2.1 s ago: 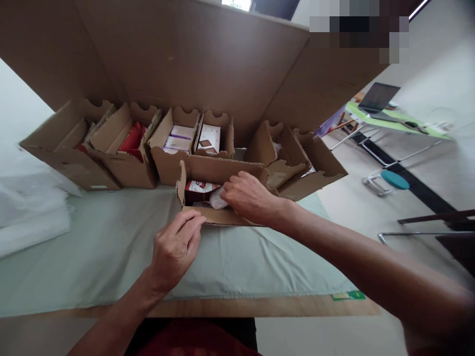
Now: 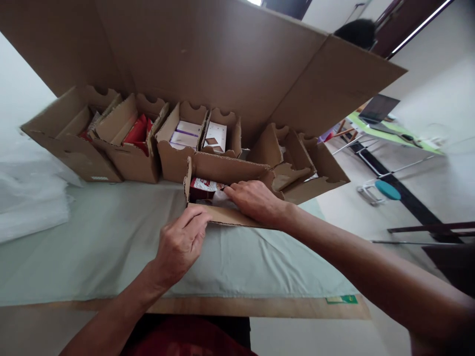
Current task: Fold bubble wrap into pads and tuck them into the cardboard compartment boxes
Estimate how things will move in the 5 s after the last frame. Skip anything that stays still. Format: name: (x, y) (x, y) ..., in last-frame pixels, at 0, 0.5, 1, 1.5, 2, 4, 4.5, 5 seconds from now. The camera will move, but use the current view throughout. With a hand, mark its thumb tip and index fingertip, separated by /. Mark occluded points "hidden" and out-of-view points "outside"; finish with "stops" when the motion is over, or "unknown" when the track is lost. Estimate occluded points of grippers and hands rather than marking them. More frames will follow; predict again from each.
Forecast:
folded bubble wrap pad: (222, 196) (228, 200) (239, 197) (239, 197) (239, 197) hidden (279, 229) (264, 178)
cardboard box with red snack packets: (229, 196) (228, 195) (232, 200) (234, 203) (230, 201) hidden (277, 257) (261, 196)
left hand: (202, 221)/(212, 218) (205, 206)/(214, 202) (205, 199)/(213, 193) (178, 219)/(168, 199) (201, 211)/(197, 194) unknown
right hand: (236, 196)/(230, 196) (236, 206)/(225, 203) (261, 201)/(246, 189) (286, 241)/(289, 228) (261, 215)/(252, 209) unknown

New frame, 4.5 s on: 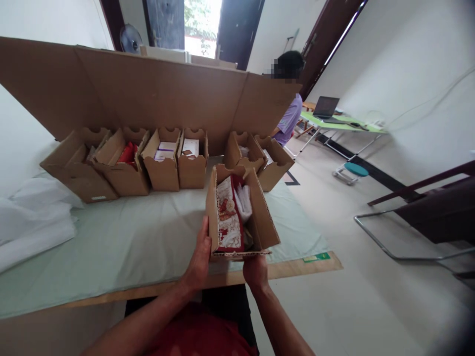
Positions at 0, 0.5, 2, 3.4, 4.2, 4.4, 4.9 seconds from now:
folded bubble wrap pad: (243, 202) (231, 172) (224, 148) stops
cardboard box with red snack packets: (237, 216) (227, 183) (219, 150) stops
cardboard box with white and brown carton: (193, 158) (193, 158) (193, 158) (225, 216) (225, 191) stops
right hand: (245, 241)/(236, 236) (246, 191)/(235, 191) (202, 174)/(203, 159) (243, 252)/(245, 239) (232, 222)/(234, 216) (232, 218)/(235, 215) (234, 218)/(238, 210)

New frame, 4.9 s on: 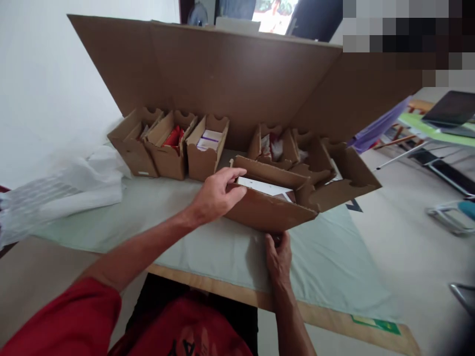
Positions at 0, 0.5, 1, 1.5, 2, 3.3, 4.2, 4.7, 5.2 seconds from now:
cardboard box with white and brown carton: (267, 198) (266, 199) (268, 196) (270, 194) (268, 194) (251, 184) stops
bubble wrap sheet: (83, 202) (83, 202) (83, 202) (88, 196) (69, 192) (230, 249) (217, 246) (194, 244) (201, 243)
left hand: (240, 188)/(246, 176) (249, 188)/(246, 189) (194, 215)/(199, 201) (80, 205)/(86, 192) (72, 202)/(67, 211) (220, 239)/(221, 240) (185, 227)/(189, 211) (194, 206)/(198, 194) (190, 215)/(198, 210)

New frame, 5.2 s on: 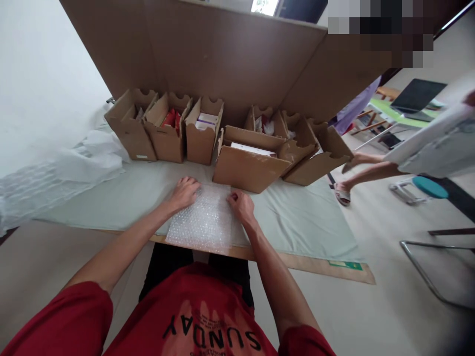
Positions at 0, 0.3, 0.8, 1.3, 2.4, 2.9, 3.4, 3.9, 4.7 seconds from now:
left hand: (193, 193)/(200, 189) (198, 197)/(208, 191) (186, 194)/(189, 191) (185, 189)/(187, 185) (186, 189)/(185, 181) (206, 206)/(209, 194) (207, 216)/(210, 200) (203, 212)/(205, 198) (196, 249)/(199, 238)
right hand: (229, 197)/(228, 194) (232, 203)/(232, 205) (226, 198)/(227, 193) (225, 192)/(227, 186) (225, 193)/(227, 185) (211, 203)/(208, 193) (217, 212)/(217, 199) (219, 213)/(219, 200) (223, 241)/(216, 237)

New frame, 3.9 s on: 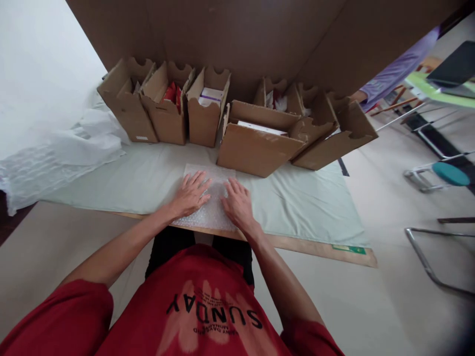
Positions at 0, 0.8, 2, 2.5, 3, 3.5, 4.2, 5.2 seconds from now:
bubble wrap sheet: (210, 198) (208, 194) (213, 189) (211, 189) (209, 196) (211, 198) (210, 203) (220, 210)
left hand: (207, 197)/(210, 182) (200, 232)/(204, 221) (194, 191)/(192, 193) (189, 205)/(199, 200) (187, 204)/(189, 204) (192, 189)/(189, 191) (190, 194)/(190, 192) (214, 208)/(217, 202)
right hand: (224, 197)/(224, 185) (228, 225)/(221, 221) (231, 199)/(232, 203) (229, 199)/(235, 188) (228, 209)/(223, 208) (230, 199)/(231, 197) (231, 201)/(227, 199) (224, 207)/(220, 203)

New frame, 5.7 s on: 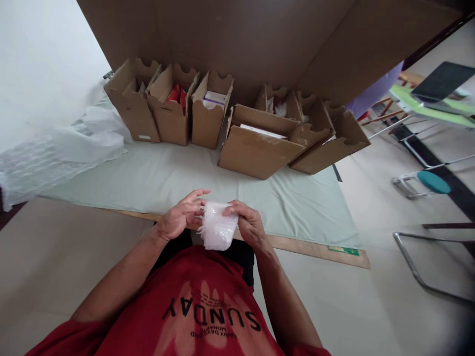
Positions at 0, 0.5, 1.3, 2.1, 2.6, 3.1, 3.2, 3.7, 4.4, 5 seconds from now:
cardboard box with white and brown carton: (260, 143) (260, 143) (260, 143) (260, 143) (260, 143) (260, 143) (260, 143) (261, 144) (260, 161) (248, 173)
bubble wrap sheet: (218, 224) (226, 210) (238, 180) (246, 120) (240, 124) (238, 129) (238, 129) (238, 129) (223, 150) (217, 158)
left hand: (205, 210)/(213, 194) (221, 219)/(211, 189) (234, 183)/(229, 182) (223, 204)/(225, 206) (217, 200)/(218, 204) (210, 188)/(211, 188) (210, 177)/(211, 172) (243, 155)/(234, 141) (231, 185)/(223, 168) (219, 186)/(213, 168)
right hand: (228, 212)/(222, 218) (225, 210)/(228, 204) (239, 188)/(241, 182) (245, 116)/(253, 113) (238, 122)/(239, 125) (270, 105)/(265, 116) (303, 122)/(298, 129) (277, 160)/(283, 151) (280, 188)/(287, 179) (263, 201)/(278, 187)

